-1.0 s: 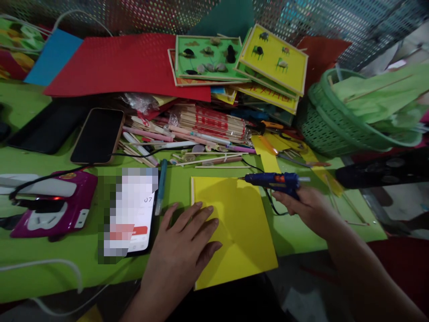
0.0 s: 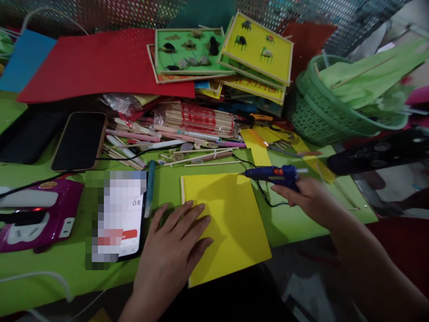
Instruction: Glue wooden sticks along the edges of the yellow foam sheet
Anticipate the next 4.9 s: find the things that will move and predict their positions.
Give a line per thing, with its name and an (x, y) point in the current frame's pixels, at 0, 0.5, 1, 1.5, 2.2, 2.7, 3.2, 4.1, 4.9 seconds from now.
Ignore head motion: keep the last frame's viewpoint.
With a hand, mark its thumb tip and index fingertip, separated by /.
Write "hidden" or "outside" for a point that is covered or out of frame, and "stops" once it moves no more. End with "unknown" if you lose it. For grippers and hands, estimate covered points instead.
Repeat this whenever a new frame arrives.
blue hot glue gun: (278, 175) (281, 175) (285, 175) (286, 176) (274, 175) (273, 175) (285, 176) (258, 175) (325, 171)
right hand: (270, 186)/(283, 194) (275, 186)/(287, 193) (278, 185)/(295, 196) (279, 186)/(293, 195) (270, 186)/(286, 196) (268, 186)/(283, 197) (278, 187)/(292, 198) (251, 186)/(264, 194) (326, 175)/(322, 183)

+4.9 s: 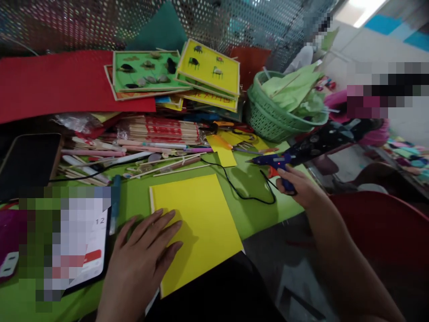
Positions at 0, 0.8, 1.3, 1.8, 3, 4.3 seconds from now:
blue hot glue gun: (276, 165) (265, 167) stops
thin wooden stick: (182, 170) (178, 172) (182, 179) (181, 185) (178, 186) (188, 183)
left hand: (175, 241)/(181, 224) (181, 242)/(182, 226) (177, 225)/(173, 206) (177, 226)/(174, 207) (173, 224)/(172, 205) (168, 206)/(166, 189)
right hand: (276, 168)/(277, 175) (200, 167)/(197, 168) (201, 173)/(202, 173) (206, 176)/(204, 179) (201, 178)/(201, 180) (219, 187)/(208, 180)

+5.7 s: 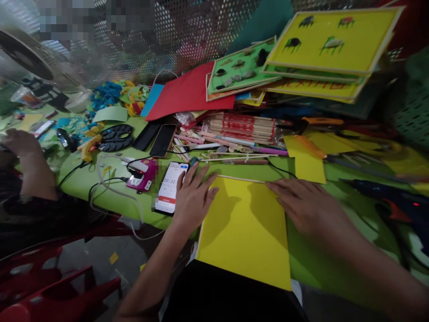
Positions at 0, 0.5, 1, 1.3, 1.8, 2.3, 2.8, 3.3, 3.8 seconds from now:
right hand: (286, 198)/(268, 185) (292, 192)/(275, 178) (293, 192)/(280, 185) (290, 194)/(278, 186) (287, 197)/(278, 185) (285, 200)/(276, 185) (283, 202)/(273, 185) (281, 204)/(272, 182) (280, 204)/(272, 185)

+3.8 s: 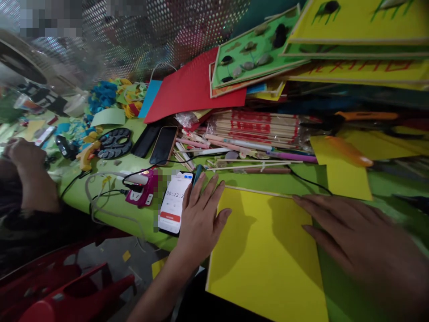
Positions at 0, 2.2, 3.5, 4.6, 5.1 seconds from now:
yellow foam sheet: (267, 251) (267, 251) (271, 247) (266, 237) (267, 238)
thin wooden stick: (259, 191) (263, 198) (222, 240) (217, 229) (214, 238)
left hand: (226, 209)/(226, 185) (238, 219)/(237, 198) (235, 251)/(232, 219) (224, 217)/(231, 195) (229, 222)/(231, 196)
right hand: (310, 227)/(297, 200) (310, 227)/(293, 201) (280, 246)/(259, 217) (312, 227)/(298, 202) (322, 215)/(303, 196)

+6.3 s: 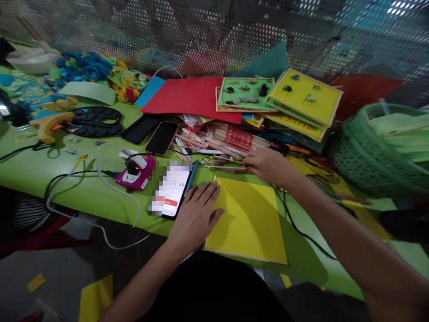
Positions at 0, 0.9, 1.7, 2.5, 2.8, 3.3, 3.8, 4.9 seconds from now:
thin wooden stick: (227, 167) hidden (257, 152) (249, 188) (244, 181) (241, 182) (242, 183) (249, 181)
left hand: (222, 208)/(221, 189) (222, 209)/(222, 191) (221, 204)/(225, 186) (228, 189)/(229, 191) (216, 185)/(219, 175) (216, 189)/(219, 184) (220, 192)/(225, 181) (221, 192)/(224, 180)

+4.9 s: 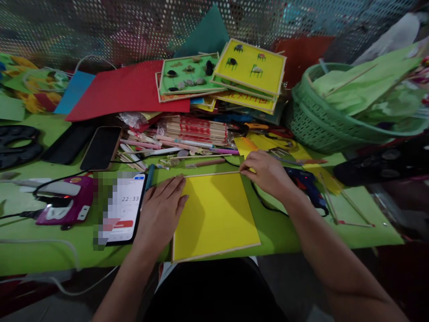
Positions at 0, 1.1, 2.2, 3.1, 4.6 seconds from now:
thin wooden stick: (213, 174) (229, 171) (186, 168) (188, 166) (188, 173)
orange-handled cutting pliers: (253, 127) (253, 127) (247, 127) (232, 149) (228, 151)
left hand: (184, 195)/(187, 180) (216, 180)/(221, 170) (224, 155)/(223, 162) (215, 145)/(215, 150) (216, 150)/(217, 153)
right hand: (242, 170)/(242, 174) (248, 167)/(248, 170) (246, 139)/(247, 126) (232, 163)/(222, 146) (231, 164)/(221, 156)

